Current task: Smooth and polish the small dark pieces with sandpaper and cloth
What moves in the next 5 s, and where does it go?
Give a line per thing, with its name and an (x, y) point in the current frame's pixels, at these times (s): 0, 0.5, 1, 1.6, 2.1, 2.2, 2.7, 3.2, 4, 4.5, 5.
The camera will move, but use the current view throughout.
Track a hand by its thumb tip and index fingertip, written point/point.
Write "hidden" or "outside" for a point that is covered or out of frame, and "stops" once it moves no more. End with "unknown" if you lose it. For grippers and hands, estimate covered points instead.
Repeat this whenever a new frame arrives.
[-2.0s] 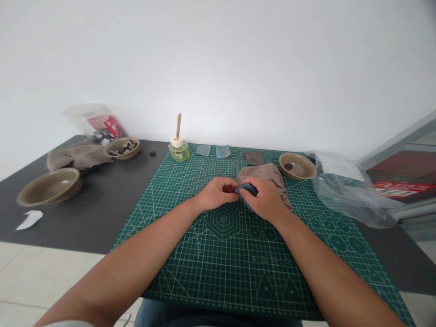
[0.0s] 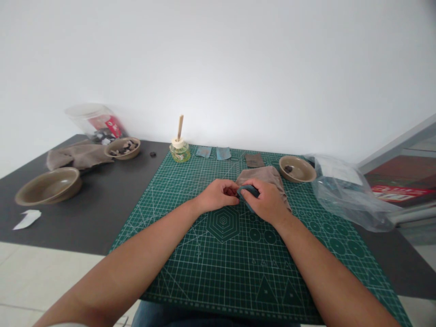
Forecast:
blue-gray sandpaper sheet: (248, 191) (250, 190) (248, 191) (248, 192) (248, 193) (247, 193) (250, 191) (249, 192) (248, 195) (247, 200) (247, 201)

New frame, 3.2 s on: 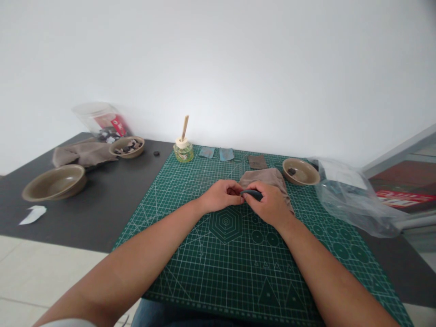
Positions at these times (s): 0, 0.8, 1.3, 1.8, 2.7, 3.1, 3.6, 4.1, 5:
blue-gray sandpaper sheet: (253, 193) (251, 197) (251, 202) (250, 202) (250, 202) (249, 199) stops

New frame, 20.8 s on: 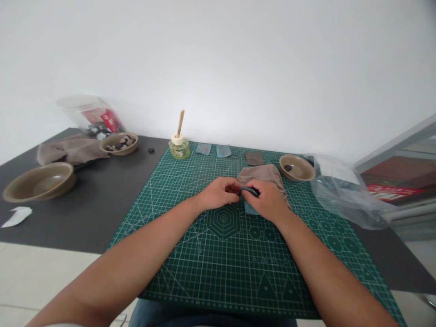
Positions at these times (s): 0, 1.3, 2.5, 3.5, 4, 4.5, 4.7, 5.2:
blue-gray sandpaper sheet: (249, 193) (246, 182) (249, 180) (246, 181) stops
small dark piece: (239, 192) (235, 182) (236, 183) hidden hidden hidden hidden hidden
left hand: (238, 200)/(242, 194) (235, 189)/(238, 179) (235, 189)/(237, 180) (236, 190)/(239, 183) (238, 189)/(239, 184) stops
right hand: (244, 191)/(243, 194) (251, 181)/(245, 180) (249, 184)/(244, 181) (245, 182)/(241, 181) stops

